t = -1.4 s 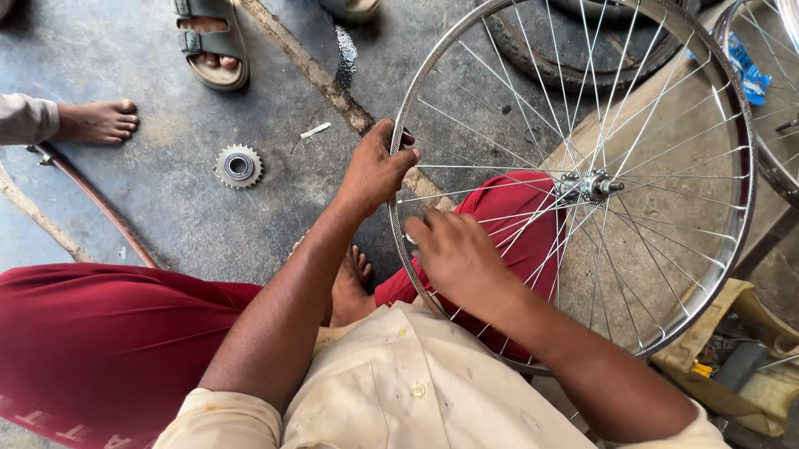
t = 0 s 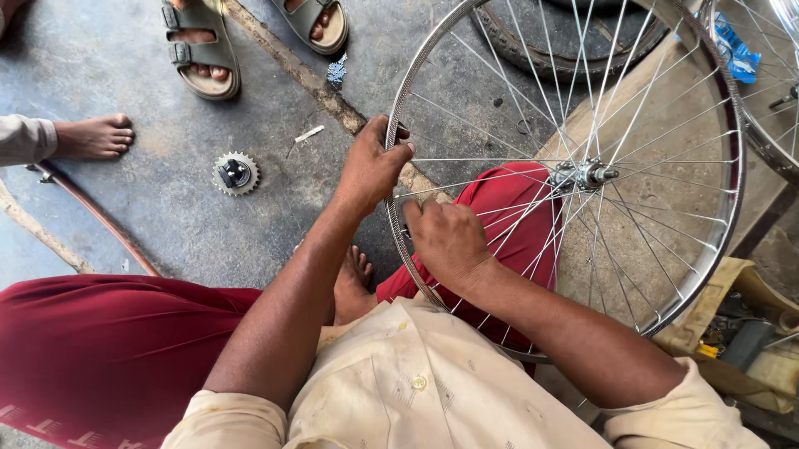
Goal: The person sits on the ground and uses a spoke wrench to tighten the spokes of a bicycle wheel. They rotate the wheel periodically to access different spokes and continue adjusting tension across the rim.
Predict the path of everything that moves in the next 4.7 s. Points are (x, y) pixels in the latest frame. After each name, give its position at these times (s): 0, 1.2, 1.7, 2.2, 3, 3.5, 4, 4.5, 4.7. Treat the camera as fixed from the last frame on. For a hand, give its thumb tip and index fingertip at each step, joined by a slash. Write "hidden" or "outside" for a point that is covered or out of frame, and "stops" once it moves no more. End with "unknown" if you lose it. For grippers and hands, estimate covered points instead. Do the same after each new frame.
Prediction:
chrome spoked bicycle wheel: (572, 176) (575, 177) (576, 175) (575, 178) (574, 182) (591, 200) (576, 197) (568, 191) (567, 193)
small round metal spoke wrench: (408, 231) (411, 230) (413, 199) (406, 228) (409, 227) (419, 233) (417, 235) (402, 245) (401, 239)
left hand: (409, 146)/(401, 136) (407, 156)/(399, 145) (403, 131)/(398, 152) (410, 144)/(398, 147) (408, 153)/(399, 146) (427, 156)/(418, 143) (422, 162)/(413, 150) (403, 166)/(391, 154) (402, 166)/(394, 156)
right hand: (420, 223)/(419, 217) (420, 245)/(419, 238) (419, 202)/(417, 188) (408, 240)/(408, 206) (413, 243)/(420, 212) (424, 248)/(431, 219) (423, 255)/(426, 232) (408, 264)/(408, 234) (405, 255)/(407, 230)

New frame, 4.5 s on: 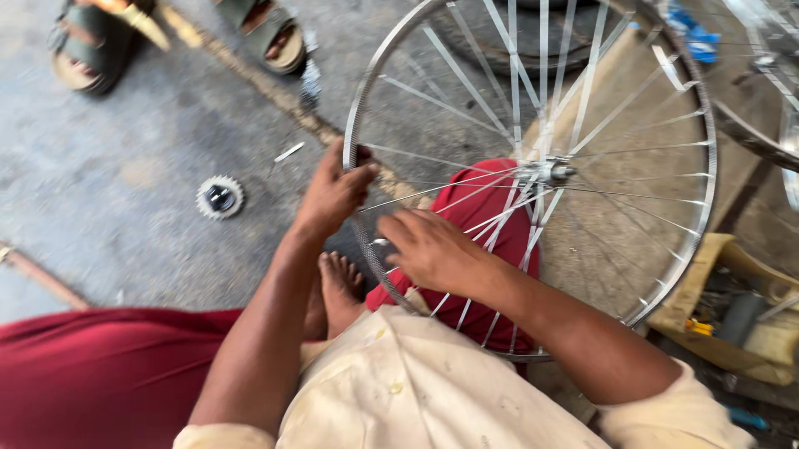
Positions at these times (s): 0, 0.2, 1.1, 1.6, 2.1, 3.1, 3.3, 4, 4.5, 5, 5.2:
small round metal spoke wrench: (382, 243) (383, 238) (383, 240) (381, 239) (376, 239) (384, 260) (385, 264) (404, 240) (382, 231) stops
right hand: (390, 261)/(387, 231) (389, 254)/(387, 228) (388, 251)/(386, 230) (392, 254)/(388, 230) (385, 240)/(382, 228) (380, 243)/(381, 239) (389, 261)/(386, 248) (412, 248)/(412, 242) (386, 226)/(387, 219) (391, 234)/(383, 209) (391, 251)/(387, 226)

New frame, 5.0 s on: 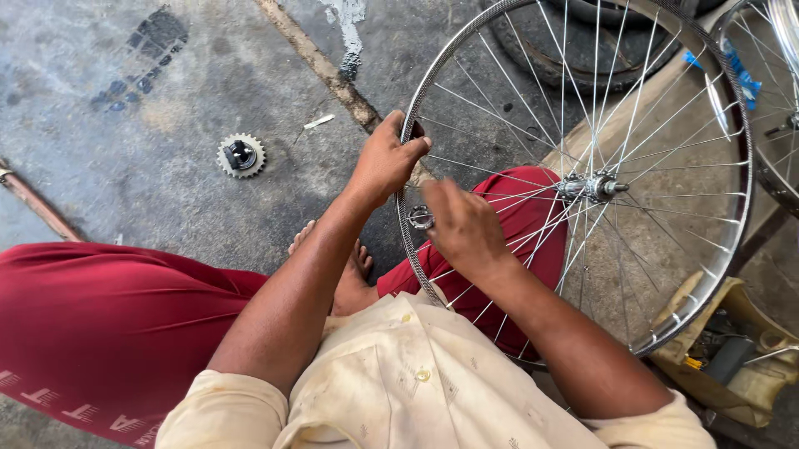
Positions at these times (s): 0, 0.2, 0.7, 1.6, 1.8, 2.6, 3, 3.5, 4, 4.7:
right hand: (426, 219)/(424, 193) (424, 236)/(427, 210) (425, 240)/(433, 213) (437, 208)/(428, 193) (429, 228)/(428, 202) (432, 212)/(428, 192) (425, 224)/(426, 209) (427, 231)/(426, 210) (425, 238)/(430, 217) (419, 234)/(424, 207)

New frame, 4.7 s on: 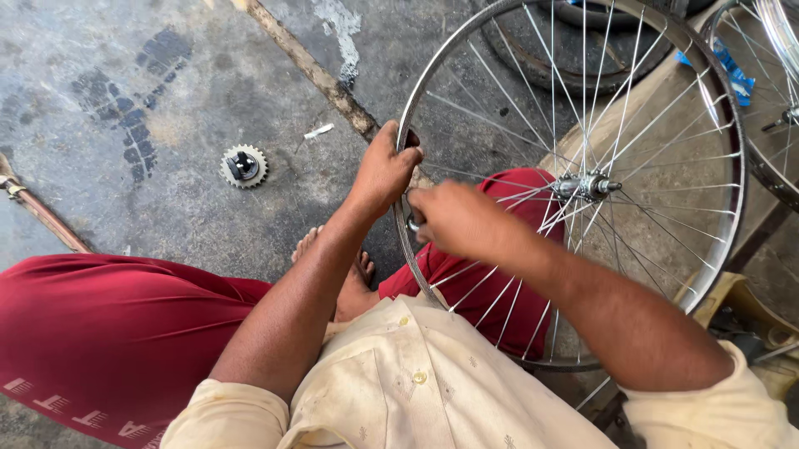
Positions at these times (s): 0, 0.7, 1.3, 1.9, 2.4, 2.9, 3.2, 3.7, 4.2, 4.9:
chrome spoked bicycle wheel: (576, 187) (578, 189) (579, 190) (580, 188) (578, 186) (582, 187) (585, 182) (588, 182) stops
small round metal spoke wrench: (415, 222) (412, 234) hidden hidden (422, 231) (419, 235) (427, 250) (434, 269) (437, 235) (428, 238)
left hand: (416, 152)/(408, 144) (416, 159)/(410, 153) (419, 157)/(413, 148) (418, 158)/(411, 152) (425, 153)/(415, 153) (427, 141)/(416, 159) (423, 136)/(414, 174) (430, 145)/(412, 151) (425, 151)/(410, 153) (426, 151)/(413, 151)
right hand: (416, 237)/(421, 211) (423, 239)/(427, 230) (425, 233)/(428, 230) (423, 230)/(422, 223) (426, 240)/(430, 225) (428, 251)/(428, 242) (439, 267)/(437, 254) (447, 288)/(443, 268) (447, 243)/(441, 228) (432, 245)/(437, 232)

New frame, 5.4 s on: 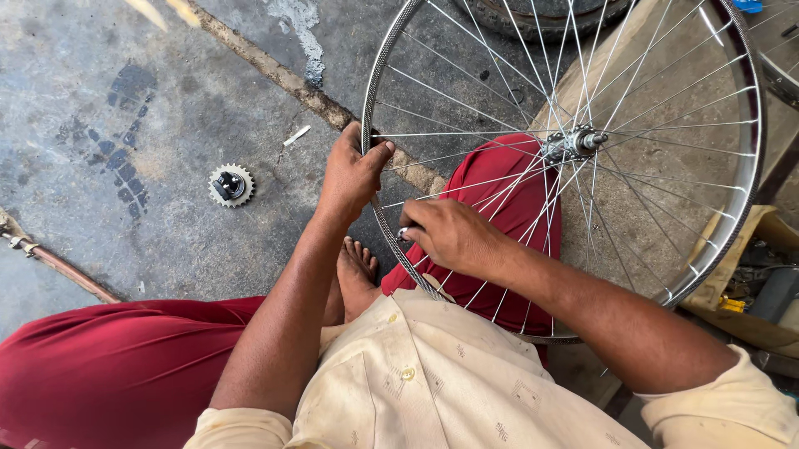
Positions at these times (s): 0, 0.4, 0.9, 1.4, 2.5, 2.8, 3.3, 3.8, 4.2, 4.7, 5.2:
right hand: (406, 235)/(416, 225) (412, 239)/(416, 227) (414, 246)/(414, 230) (415, 249)/(406, 224) (416, 246)/(410, 223) (412, 235)/(411, 228) (415, 239)/(410, 227) (405, 234)/(406, 234) (416, 237)/(416, 222) (411, 246)/(409, 230) (416, 248)/(414, 229)

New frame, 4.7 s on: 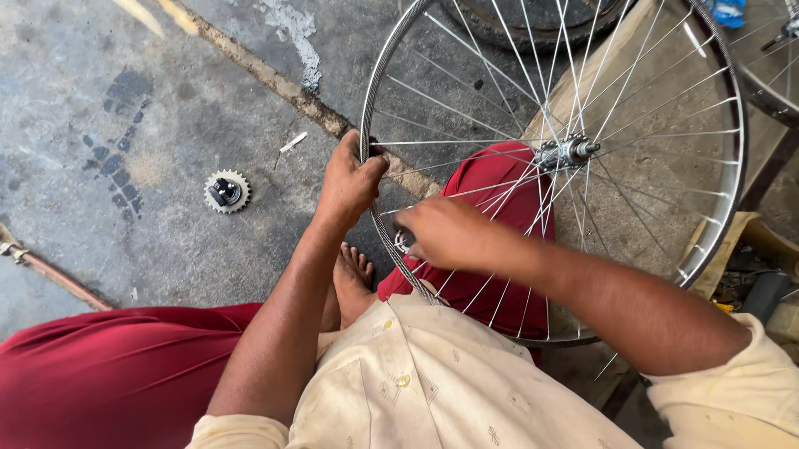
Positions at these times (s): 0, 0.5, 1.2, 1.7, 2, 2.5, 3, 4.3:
left hand: (383, 161)/(376, 155) (383, 161)/(376, 155) (384, 161)/(377, 154) (383, 161)/(377, 153) (381, 160)/(376, 153) (381, 161)/(376, 154) (382, 162)/(375, 153) (392, 144)/(376, 149)
right hand: (409, 249)/(407, 234) (413, 251)/(411, 233) (408, 232)/(405, 226) (411, 247)/(412, 230) (410, 242)/(409, 236) (401, 236)/(404, 232) (405, 253)/(407, 237) (413, 240)/(409, 228)

